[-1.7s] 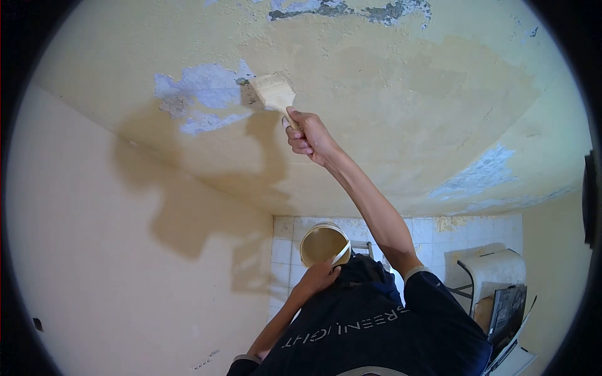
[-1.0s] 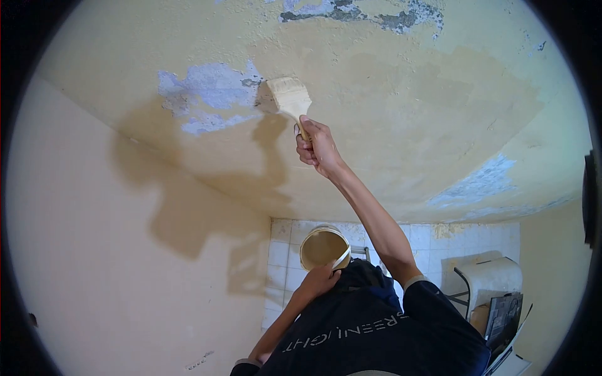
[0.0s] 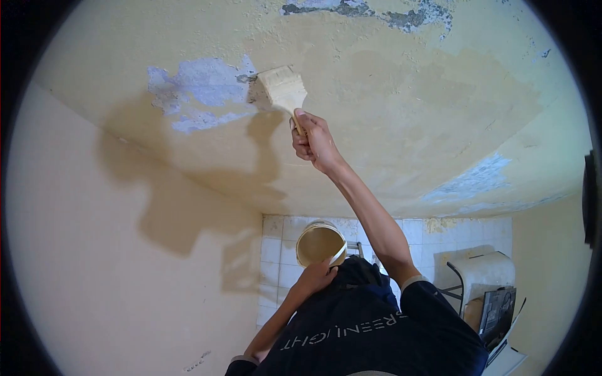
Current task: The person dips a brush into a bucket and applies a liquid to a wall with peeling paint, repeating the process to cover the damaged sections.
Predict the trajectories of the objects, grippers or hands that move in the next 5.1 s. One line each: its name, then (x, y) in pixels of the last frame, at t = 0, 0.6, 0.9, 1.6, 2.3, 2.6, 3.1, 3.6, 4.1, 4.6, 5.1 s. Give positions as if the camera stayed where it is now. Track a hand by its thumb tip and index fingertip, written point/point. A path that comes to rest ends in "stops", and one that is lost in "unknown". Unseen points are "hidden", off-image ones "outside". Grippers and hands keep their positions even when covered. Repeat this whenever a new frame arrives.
wide cream paintbrush: (286, 93) (291, 110) (296, 123) (292, 106) (316, 49) (329, 155) (325, 116) (321, 48) (334, 44) (333, 132) (334, 141)
white paint bucket: (321, 245) (311, 247) (306, 247) (303, 248) (305, 250) (304, 250) (312, 249) (307, 250) (310, 254) stops
left hand: (336, 268)/(331, 260) (326, 266)/(321, 255) (322, 265)/(317, 256) (320, 267)/(316, 259) (320, 267)/(315, 258) (319, 267)/(314, 259) (324, 267)/(322, 259) (321, 267)/(317, 259) (324, 271)/(318, 264) stops
right hand: (299, 109)/(297, 130) (302, 126)/(300, 147) (303, 137)/(303, 156) (300, 128)/(300, 152) (324, 75)/(319, 107) (331, 160)/(327, 182) (338, 130)/(325, 153) (326, 75)/(315, 91) (337, 72)/(327, 102) (336, 150)/(331, 170) (338, 153)/(334, 171)

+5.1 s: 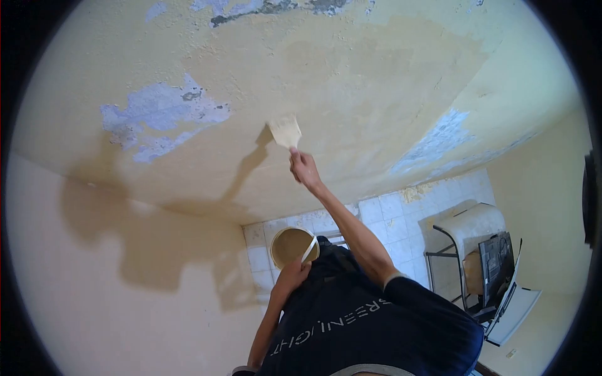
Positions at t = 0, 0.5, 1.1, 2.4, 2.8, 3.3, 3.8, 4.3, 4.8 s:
wide cream paintbrush: (287, 135) (314, 101) (316, 120) (379, 192) (339, 206) (320, 243) stops
white paint bucket: (293, 249) (294, 249) (297, 248) (305, 240) (315, 245) stops
left hand: (310, 264)/(304, 257) (308, 262)/(302, 253) (311, 261)/(306, 255) (316, 248)/(310, 248) (344, 270)/(339, 261) (353, 277)/(345, 265) stops
right hand: (294, 146)/(293, 164) (318, 115)/(318, 136) (321, 132)/(320, 153) (380, 207)/(375, 216) (364, 214)/(361, 208) (335, 245)/(334, 245) (332, 246)/(333, 246) stops

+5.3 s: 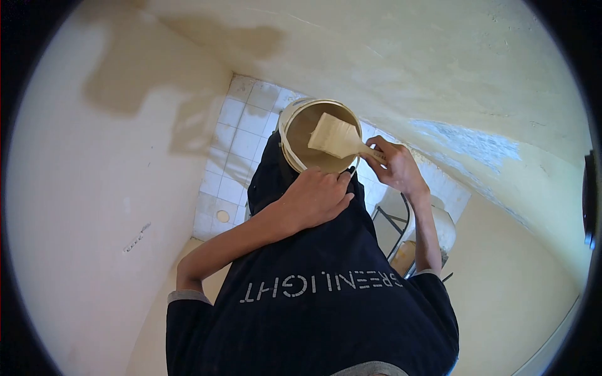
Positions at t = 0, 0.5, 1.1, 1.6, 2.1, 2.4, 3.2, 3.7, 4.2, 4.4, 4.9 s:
wide cream paintbrush: (340, 139) (363, 144) (342, 143) (337, 142) (325, 136) (314, 111) hidden outside outside hidden outside
white paint bucket: (320, 138) (328, 141) (328, 144) (323, 138) (310, 127) (291, 121) (261, 127) (265, 121) (261, 116) (264, 119) (273, 116)
left hand: (348, 199)/(342, 179) (350, 197)/(345, 174) (351, 198)/(348, 174) (347, 191)/(340, 171) (330, 178)/(328, 156) (314, 168)/(308, 152) (278, 166)/(277, 143) (278, 159)/(281, 136) (277, 150)/(278, 131) (278, 151)/(278, 133) (286, 150)/(288, 131)
right hand: (365, 158)/(368, 146) (384, 161)/(372, 171) (359, 156)/(364, 161) (357, 153)/(362, 157) (346, 146)/(352, 151) (333, 135)/(334, 133) unknown

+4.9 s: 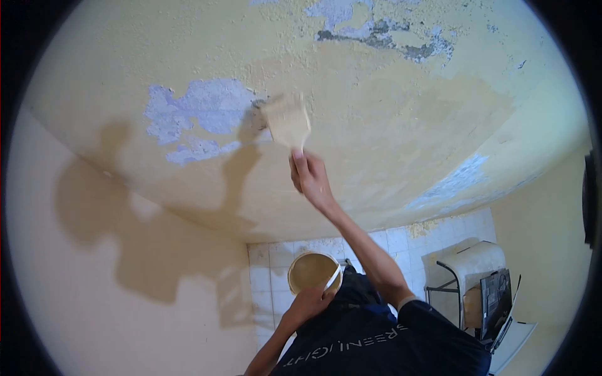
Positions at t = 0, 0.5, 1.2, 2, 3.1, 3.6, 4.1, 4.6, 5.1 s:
wide cream paintbrush: (290, 126) (276, 96) (281, 139) (284, 101) (286, 114) (269, 117) (270, 112) (275, 115) (290, 105)
left hand: (335, 293)/(328, 280) (333, 288)/(326, 276) (330, 286)/(322, 272) (330, 285)/(323, 273) (324, 288)/(315, 278) stops
right hand: (297, 149)/(297, 170) (284, 120)/(285, 147) (285, 152)/(287, 174) (287, 124)/(285, 147) (284, 139)/(277, 161) (270, 140)/(269, 154) (268, 137)/(268, 150) (273, 141)/(272, 155) (285, 132)/(278, 145)

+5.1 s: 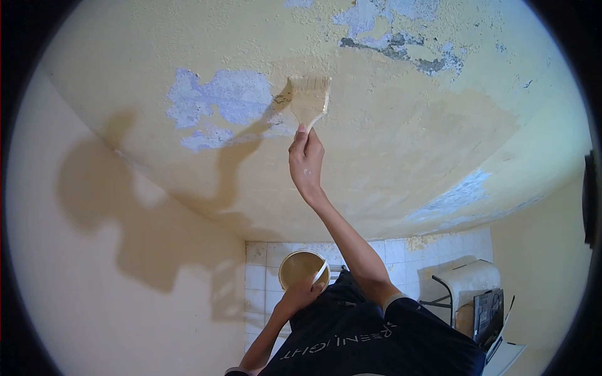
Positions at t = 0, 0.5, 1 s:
wide cream paintbrush: (309, 103) (308, 149) (313, 147)
right hand: (301, 127)/(293, 139) (309, 164)/(304, 181) (315, 165)/(312, 182)

